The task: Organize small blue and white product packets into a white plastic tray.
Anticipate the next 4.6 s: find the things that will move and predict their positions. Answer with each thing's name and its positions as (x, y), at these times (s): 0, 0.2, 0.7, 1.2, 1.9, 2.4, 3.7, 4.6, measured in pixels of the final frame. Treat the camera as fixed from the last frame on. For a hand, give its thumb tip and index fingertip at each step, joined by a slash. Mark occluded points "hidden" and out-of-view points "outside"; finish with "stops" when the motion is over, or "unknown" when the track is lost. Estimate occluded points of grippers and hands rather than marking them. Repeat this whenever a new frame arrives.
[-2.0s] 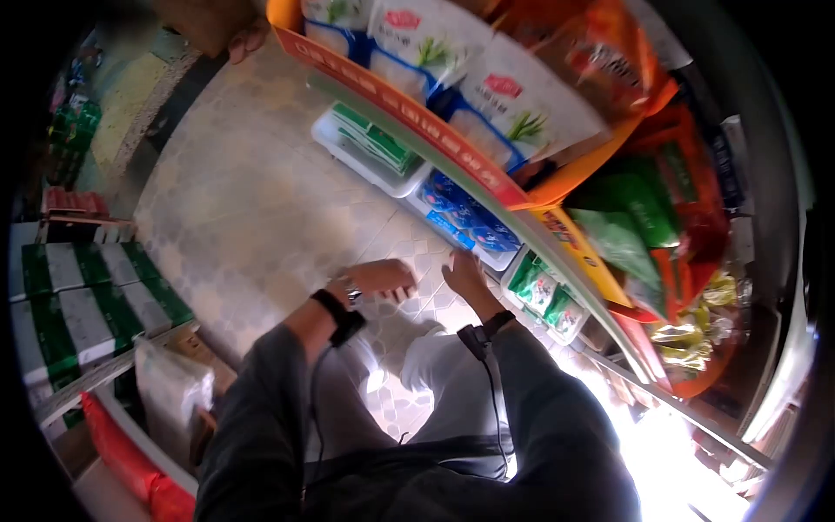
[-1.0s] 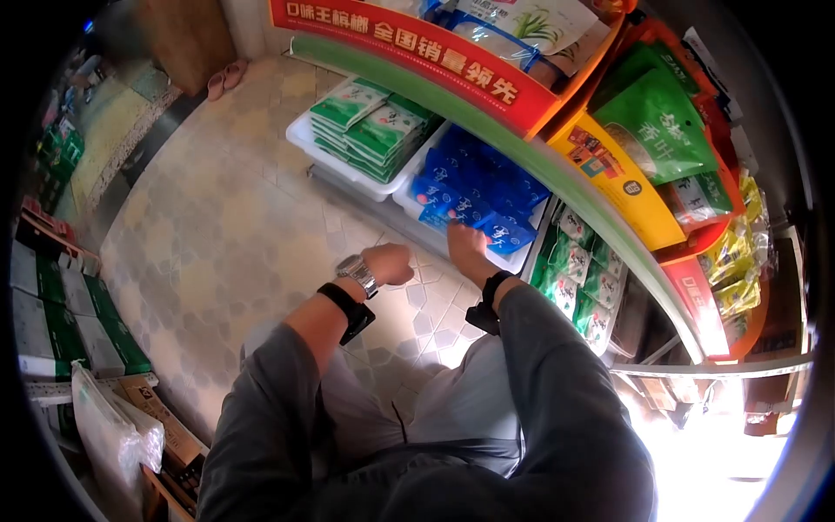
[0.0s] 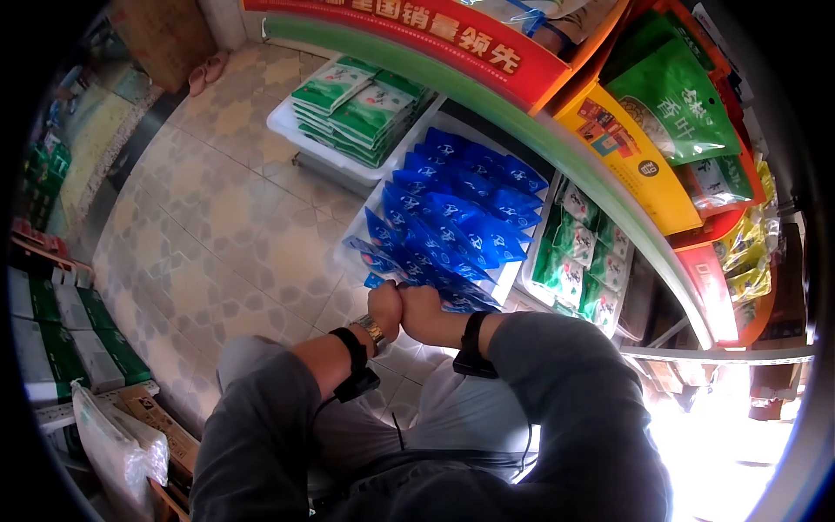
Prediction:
white plastic tray of blue packets: (450, 219) (446, 214) (438, 229) (439, 225) (423, 254) (400, 264) (358, 312) (349, 304)
left hand: (394, 283)/(399, 291) (396, 285)/(400, 291) (402, 282)/(403, 284) (408, 274)/(390, 289) (371, 326)/(372, 319) (339, 319)/(353, 324) (281, 344)/(282, 340) (266, 301)/(263, 304)
right hand: (401, 306)/(403, 299) (410, 326)/(416, 318) (503, 197)/(509, 216) (515, 185)/(530, 174) (512, 170)/(513, 168) (456, 177)/(465, 179) (427, 274)/(437, 276) (424, 277)/(430, 284)

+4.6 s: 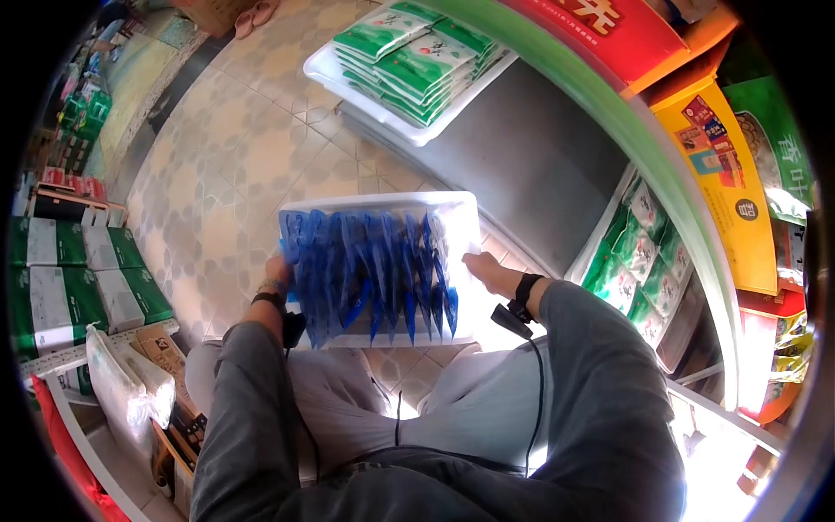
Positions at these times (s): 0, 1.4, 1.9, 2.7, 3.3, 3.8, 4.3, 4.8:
left hand: (295, 253)/(292, 255) (277, 229)/(285, 237) (344, 241)/(340, 236) (347, 275)/(337, 259) (344, 282)/(345, 271) (294, 229)/(285, 228) (316, 242)/(295, 228) (233, 182)/(246, 178)
right hand: (464, 256)/(470, 263) (439, 246)/(461, 245) (448, 242)/(461, 236) (423, 239)/(437, 234) (430, 236)/(430, 231) (424, 236)/(429, 230) (418, 231)/(437, 210) (416, 224)/(441, 205)

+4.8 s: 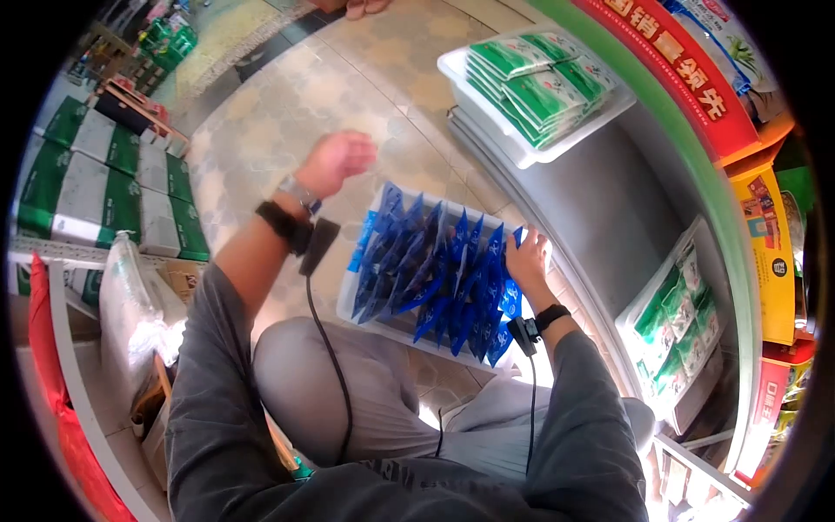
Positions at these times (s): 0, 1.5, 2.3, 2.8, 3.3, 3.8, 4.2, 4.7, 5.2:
small bunch of blue and white packets: hidden (411, 217) (424, 219) (416, 211) (350, 158) (328, 236) (337, 242) stops
fanned bunch of blue and white packets: hidden hidden (498, 246) (474, 237) (473, 236) (481, 241) (479, 240) (507, 221) (580, 201)
left hand: (357, 137)/(368, 138) (357, 161)/(352, 154) (428, 222)/(408, 219) (404, 202)/(399, 202) (323, 147)/(306, 155) (319, 226)/(308, 225) (327, 237)/(316, 235) (329, 237)/(317, 229) (328, 234)/(317, 221)
right hand: (510, 236)/(532, 226) (498, 209)/(507, 202) (478, 241)/(501, 233) (481, 233)/(494, 240) (474, 236)/(485, 239) (492, 238)/(500, 243) (491, 236)/(502, 244) (522, 217)/(535, 214) (605, 185)/(611, 198)

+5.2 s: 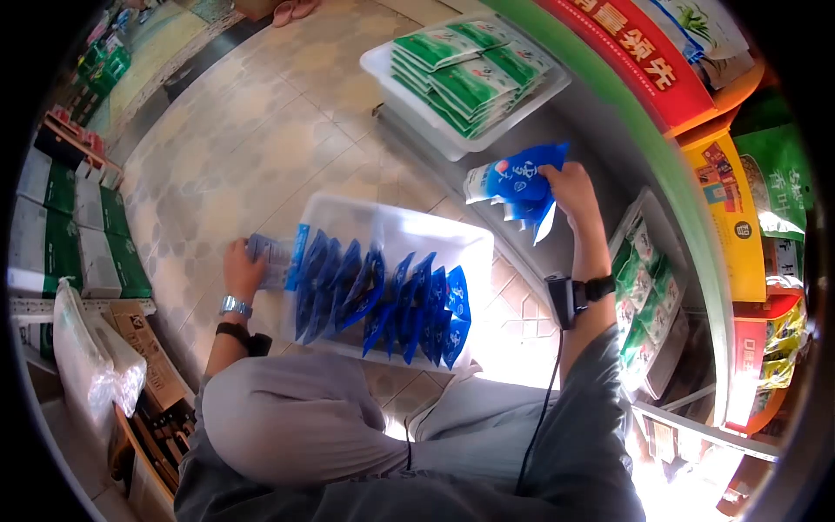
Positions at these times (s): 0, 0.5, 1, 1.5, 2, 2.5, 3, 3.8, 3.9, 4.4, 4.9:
fanned bunch of blue and white packets: (518, 187) (546, 230) (549, 304) (536, 312) (519, 317) (509, 313) (504, 311) (497, 307) stops
blue and white packet: hidden hidden hidden hidden hidden hidden hidden (508, 305) (508, 305) (507, 305) (515, 322)
left hand: (260, 254)/(247, 242) (261, 237)/(248, 228) (314, 247)/(303, 237) (341, 272)/(319, 240) (361, 271)/(347, 253) (355, 287)/(338, 280) (353, 277)/(336, 278) stops
right hand: (544, 167)/(550, 180) (585, 211)/(587, 224) (576, 291)/(572, 298) (556, 309)/(559, 320) (530, 315)/(536, 321) (515, 315)/(520, 320) (507, 315)/(514, 313) (515, 320)/(519, 311) (509, 324)/(513, 315) (507, 321)/(510, 318) (538, 317)/(540, 313)

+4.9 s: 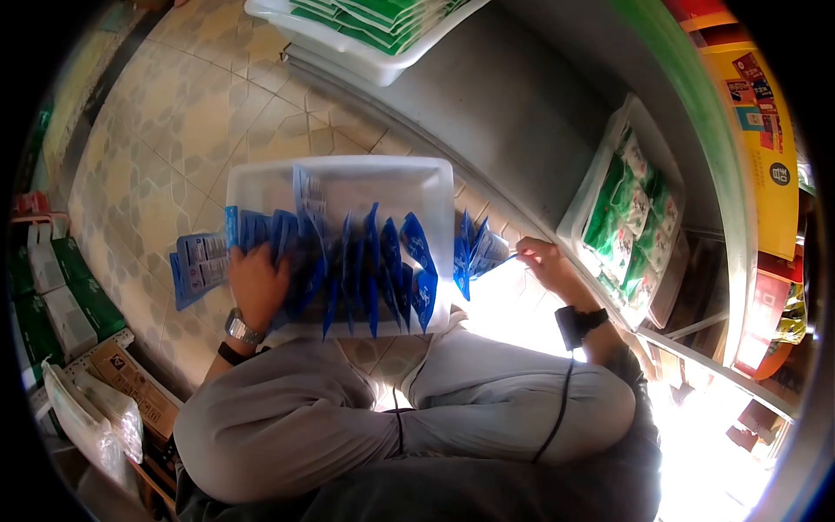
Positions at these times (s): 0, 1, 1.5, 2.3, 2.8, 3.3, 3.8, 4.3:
blue and white packet: (493, 265) (525, 275) (508, 253) (487, 253) (480, 248) (524, 269) (529, 265) (534, 284)
right hand: (520, 257)/(521, 251) (558, 274)/(557, 273) (553, 274)/(554, 265) (491, 245)/(504, 262) (477, 257)/(489, 264) (534, 268)/(544, 274) (539, 261)/(544, 260) (532, 260)/(556, 233)

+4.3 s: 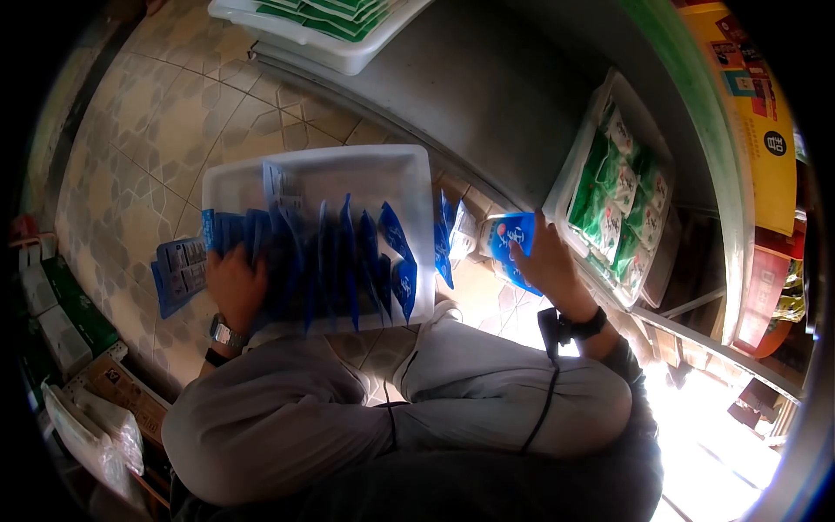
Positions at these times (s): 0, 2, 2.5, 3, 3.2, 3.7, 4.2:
blue and white packet: (463, 230) (494, 242) (493, 256) stops
blue and white packet: (446, 211) (446, 211) (450, 207) (476, 223) stops
stack of blue and white packets: (241, 232) (241, 233) (241, 232) (244, 233) (248, 238) (244, 244) (114, 210)
left hand: (260, 254)/(246, 257) (260, 255)/(245, 257) (260, 254)/(245, 257) (258, 256)/(247, 258) (249, 257)/(248, 262) (229, 246)/(222, 260) (78, 233)/(79, 269)
right hand: (515, 244)/(539, 214) (507, 223)/(522, 226) (446, 213)/(459, 217) (488, 217)/(506, 218) (493, 210)/(511, 214) (494, 217)/(510, 226) (495, 220)/(512, 227)

